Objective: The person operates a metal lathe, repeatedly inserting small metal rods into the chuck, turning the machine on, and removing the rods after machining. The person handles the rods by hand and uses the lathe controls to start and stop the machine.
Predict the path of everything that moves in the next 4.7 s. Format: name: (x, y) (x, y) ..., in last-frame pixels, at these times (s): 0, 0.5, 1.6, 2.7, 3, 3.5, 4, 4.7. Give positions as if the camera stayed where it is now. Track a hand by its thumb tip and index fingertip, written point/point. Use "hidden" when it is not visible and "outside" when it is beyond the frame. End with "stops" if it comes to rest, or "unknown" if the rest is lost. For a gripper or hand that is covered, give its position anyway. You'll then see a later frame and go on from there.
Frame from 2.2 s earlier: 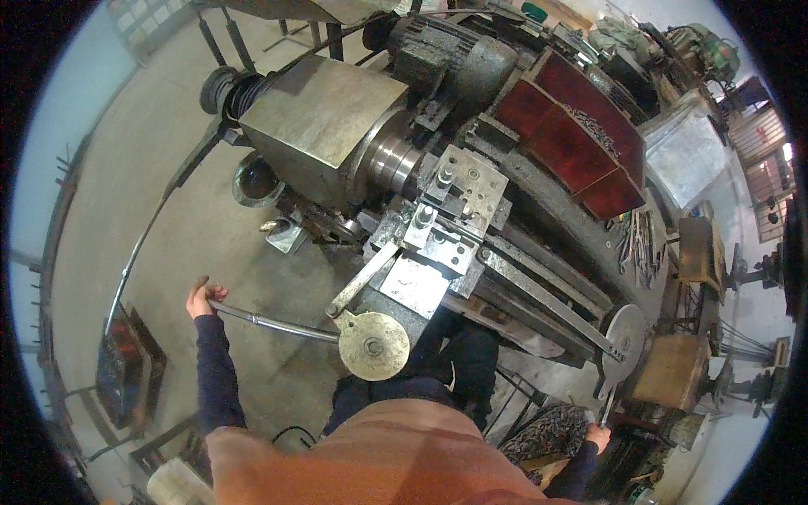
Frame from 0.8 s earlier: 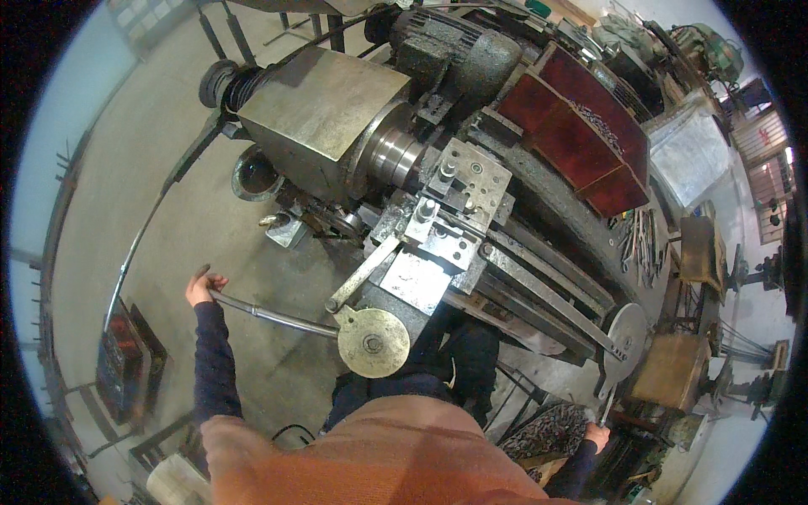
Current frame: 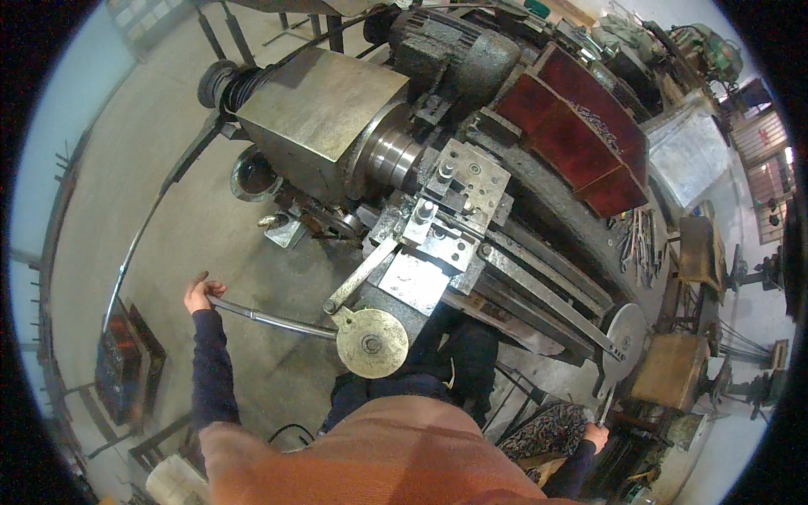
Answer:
steel carriage lever with grey disc: (606, 405) (605, 406) (605, 405) (605, 404) (604, 405) (619, 411) (647, 396) (651, 410)
left hand: (200, 283)/(204, 271) (205, 274)/(206, 265) (203, 277)/(206, 265) (203, 280)/(204, 268) (204, 274)/(206, 263) (198, 275)/(201, 269) (262, 225)/(255, 214) (277, 231)/(271, 221)
right hand: (592, 424)/(598, 429) (591, 426)/(598, 429) (592, 423)/(598, 428) (590, 425)/(595, 428) (590, 426)/(596, 428) (614, 407)/(621, 408) (628, 390)/(646, 385) (646, 356)/(655, 347)

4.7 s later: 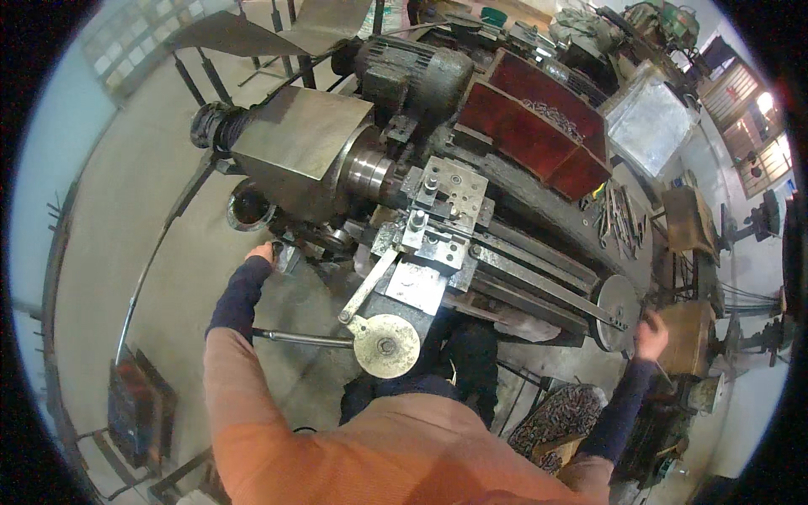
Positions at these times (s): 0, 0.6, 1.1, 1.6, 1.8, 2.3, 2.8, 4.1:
long steel chuck clamping lever: (157, 246) (151, 281) (187, 303) (195, 282) stops
small hollow metal rod: hidden (389, 180) (426, 180) (474, 322) (482, 327) (483, 313) (519, 271) hidden
left hand: (274, 261)/(268, 252) (154, 286)/(149, 291) (210, 313)/(196, 316) (473, 322)/(462, 326) (473, 319)/(463, 332) (470, 306)/(476, 325) (441, 288)/(450, 301) (300, 259)/(307, 249)
right hand: (642, 322)/(649, 312) (395, 184)/(391, 178) (433, 188)/(427, 177) (475, 363)/(475, 347) (481, 368)/(484, 353) (484, 355)/(486, 326) (518, 317)/(518, 282) (570, 454)/(573, 454)

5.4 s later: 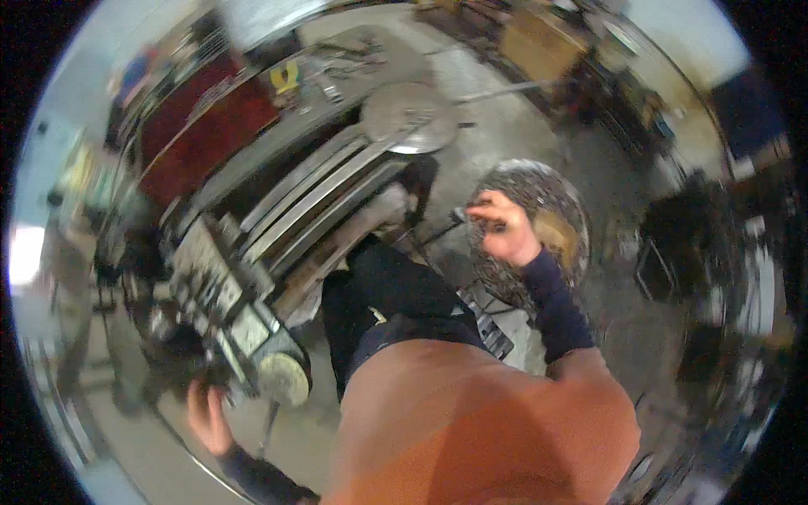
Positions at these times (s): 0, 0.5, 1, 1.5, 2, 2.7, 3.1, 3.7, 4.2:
long steel chuck clamping lever: (196, 457) (196, 457) (196, 457) (196, 457) (196, 457) (196, 457) (196, 457) (223, 471) (230, 474)
small hollow metal rod: (470, 210) (297, 292) (284, 293) (291, 301) (291, 304) (285, 314) (265, 320) (183, 289) (187, 297)
left hand: (211, 390)/(200, 377) (282, 304)/(306, 306) (279, 301)/(297, 299) (294, 308)/(294, 314) (295, 310)/(297, 314) (286, 326)/(282, 310) (263, 337)/(262, 321) (238, 486)/(230, 484) (248, 477)/(245, 480)
right hand: (486, 240)/(472, 211) (347, 311)/(299, 305) (328, 320)/(288, 309) (329, 321)/(302, 311) (331, 324)/(303, 316) (319, 334)/(299, 318) (298, 337)/(281, 322) (187, 284)/(187, 278) (187, 292)/(186, 288)

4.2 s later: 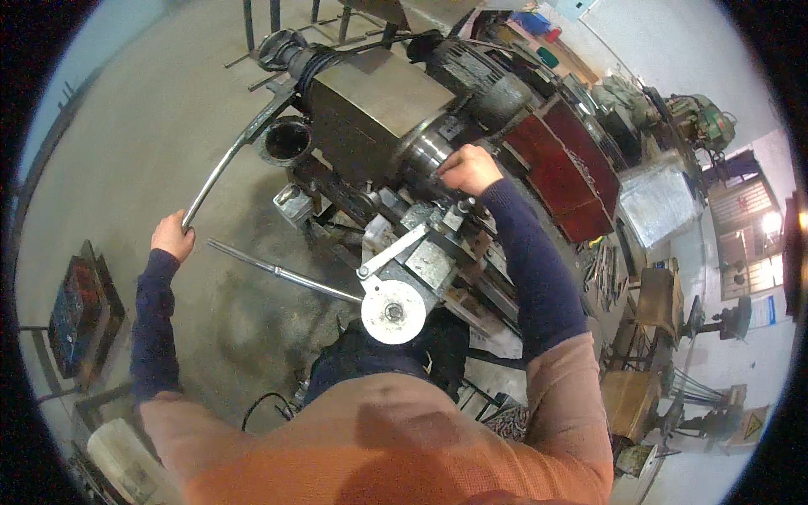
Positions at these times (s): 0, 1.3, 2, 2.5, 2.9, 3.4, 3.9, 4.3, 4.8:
steel feed lever with brass disc: (284, 273) (284, 273) (289, 278) (287, 287) (293, 282) (291, 280) (338, 247) (337, 243) (347, 239)
steel carriage lever with grey disc: (608, 404) (608, 404) (597, 407) (569, 407) (565, 408) (570, 408) (581, 413) (570, 404) (585, 408)
long steel chuck clamping lever: (193, 210) (181, 160) stops
left hand: (188, 231)/(182, 225) (275, 186)/(276, 185) (217, 231)/(217, 230) (199, 248)/(204, 239) (201, 234)/(205, 225) (201, 236)/(203, 231) (269, 180)/(269, 183) (281, 172)/(276, 170) (276, 173)/(274, 175)
right hand: (447, 178)/(444, 173) (574, 347)/(573, 334) (584, 402)/(594, 397) (557, 422)/(561, 422) (551, 425)/(555, 424) (554, 422)/(562, 422) (573, 413)/(577, 414) (552, 421)/(557, 424) (571, 413)/(576, 412)

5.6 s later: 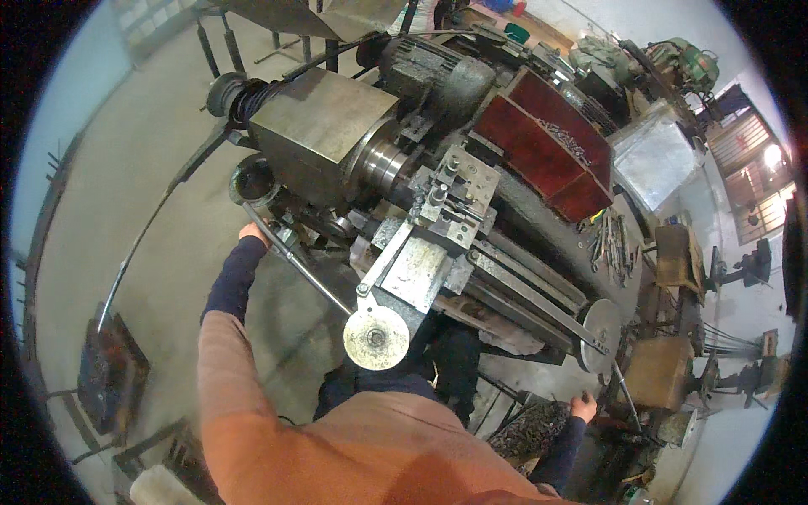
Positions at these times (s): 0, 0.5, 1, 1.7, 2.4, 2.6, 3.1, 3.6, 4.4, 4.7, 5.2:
steel feed lever with brass disc: (295, 261) (295, 261) (295, 261) (295, 261) (295, 261) (295, 261) (295, 261) (295, 261) (295, 261) (295, 261) (307, 277)
steel carriage lever with grey disc: (627, 395) (627, 395) (627, 395) (627, 395) (627, 395) (627, 395) (627, 395) (627, 395) (627, 395) (622, 382) (602, 398)
long steel chuck clamping lever: (153, 218) (153, 218) (147, 223) (170, 272) (170, 272) (170, 272) (172, 268) (137, 218) (147, 232) stops
small hollow metal rod: hidden hidden (400, 166) (391, 206) (402, 231) (404, 206) (402, 182) (412, 186) hidden hidden hidden
left hand: (271, 234)/(264, 228) (273, 238)/(268, 235) (135, 219)/(131, 216) (272, 234)/(282, 234) (400, 224)/(398, 230) (362, 218)/(362, 210) (177, 279)/(166, 275) (133, 233)/(133, 223) (257, 226)/(253, 226) (249, 229)/(245, 220) (267, 207)/(264, 208)
right hand: (577, 398)/(587, 391) (617, 328)/(623, 312) (406, 190)/(405, 181) (420, 246)/(402, 221) (416, 272)/(403, 248) (416, 240)/(408, 218) (414, 193)/(409, 182) (421, 198)/(416, 184) (589, 317)/(594, 297) (622, 382)/(630, 375) (594, 414)/(600, 416)

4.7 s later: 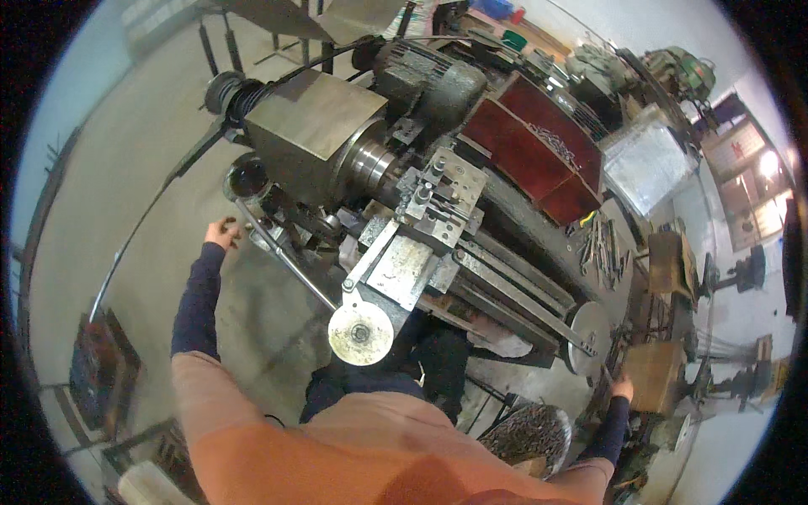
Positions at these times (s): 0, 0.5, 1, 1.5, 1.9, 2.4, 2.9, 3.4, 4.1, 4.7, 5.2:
steel feed lever with brass disc: (285, 259) (296, 272) (299, 269) (298, 268) (286, 255) stops
steel carriage lever with grey disc: (614, 385) (593, 401) (583, 404) (618, 402) (618, 410) stops
long steel chuck clamping lever: (144, 216) (144, 216) (144, 216) (144, 216) (144, 216) (144, 216) (154, 196) (176, 255) (185, 245) stops
small hollow metal rod: hidden hidden hidden hidden hidden hidden hidden (390, 172) (461, 298) (466, 300) (587, 153)
left hand: (244, 227)/(240, 219) (261, 205)/(258, 207) (262, 208)/(257, 208) (263, 209)/(261, 211) (257, 222)/(247, 216) (266, 241)/(260, 230) (168, 198)/(164, 190) (187, 267)/(171, 273) (454, 290)/(447, 307) (457, 291)/(456, 312) (362, 255)/(368, 262)
right hand: (614, 385)/(622, 379) (585, 417)/(592, 420) (567, 426)/(573, 431) (612, 391)/(615, 395) (566, 411)/(586, 407) (589, 381)/(597, 372) (430, 194)/(427, 171) (399, 189)/(402, 177) (462, 335)/(465, 316) (466, 343)/(467, 310) (568, 194)/(584, 159)

